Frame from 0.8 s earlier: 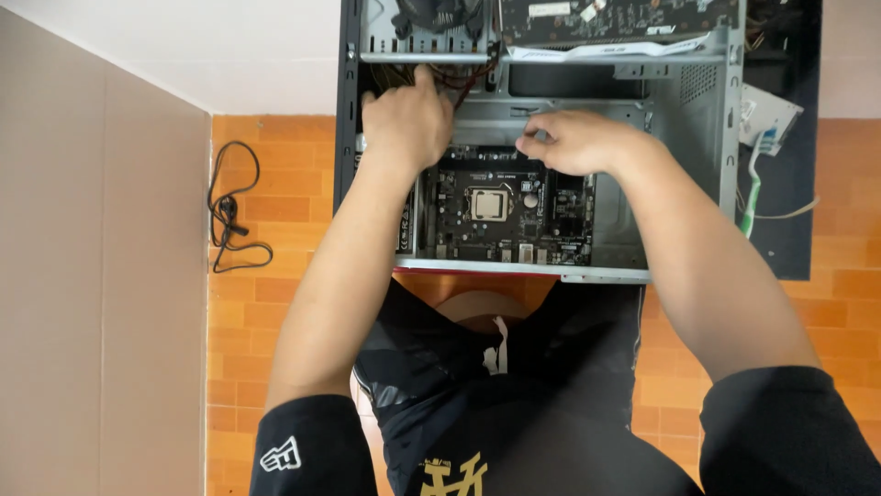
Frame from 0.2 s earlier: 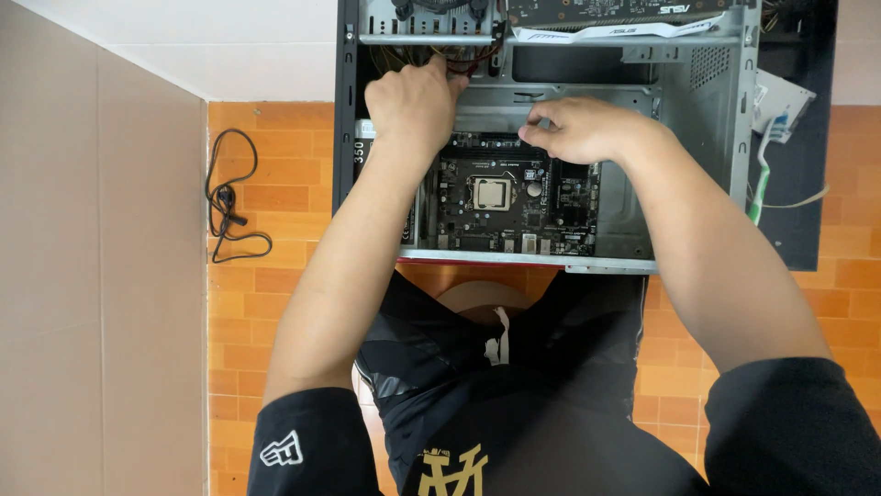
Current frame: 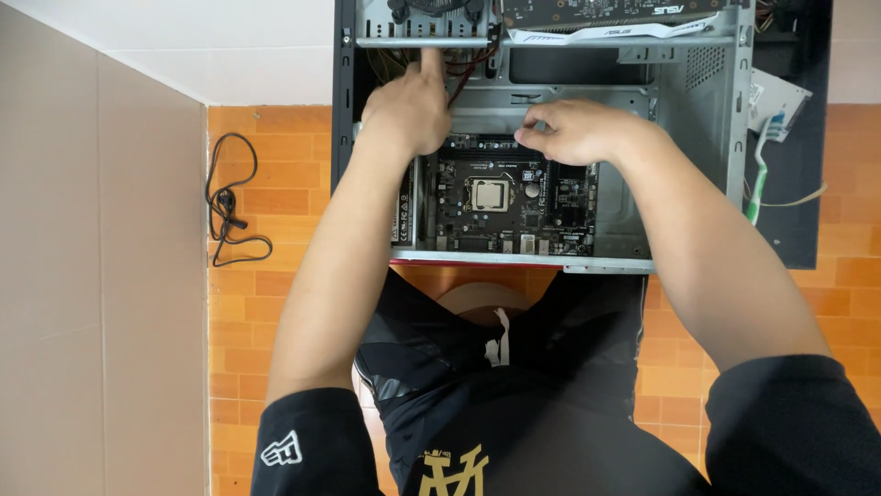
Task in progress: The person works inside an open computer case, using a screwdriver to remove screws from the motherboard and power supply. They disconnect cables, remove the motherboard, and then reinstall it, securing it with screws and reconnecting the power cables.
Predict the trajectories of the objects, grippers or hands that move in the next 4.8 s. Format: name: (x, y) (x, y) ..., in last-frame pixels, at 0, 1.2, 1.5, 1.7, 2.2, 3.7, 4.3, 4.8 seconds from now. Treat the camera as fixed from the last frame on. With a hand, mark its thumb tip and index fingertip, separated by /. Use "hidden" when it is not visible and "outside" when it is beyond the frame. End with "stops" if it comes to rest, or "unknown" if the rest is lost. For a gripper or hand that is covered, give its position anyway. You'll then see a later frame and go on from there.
bundle of colored power cables: (440, 66) (440, 67) (442, 68) (442, 68) (439, 64) (456, 78) stops
left hand: (443, 101)/(434, 60) (441, 55)/(418, 86) (435, 50)/(411, 72) (435, 51)/(407, 67) (432, 52)/(400, 57) (516, 168)/(551, 150) (518, 168)/(549, 166) (533, 179)/(550, 184)
right hand: (514, 135)/(525, 135) (450, 144)/(470, 128) (446, 140)/(444, 129) (446, 136)/(447, 124) (449, 128)/(462, 126) (722, 238)/(726, 225) (773, 261)/(762, 255) unknown

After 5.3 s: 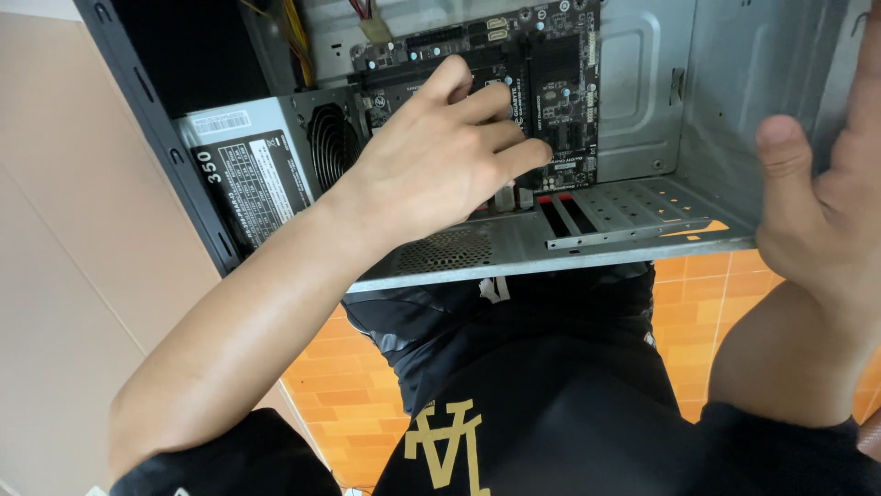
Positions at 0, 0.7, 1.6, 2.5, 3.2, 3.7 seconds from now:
left hand: (507, 152)/(527, 153) (504, 147)/(533, 153) (531, 195)/(523, 179) (548, 206)/(530, 162) (565, 213)/(532, 170) (513, 172)/(552, 167)

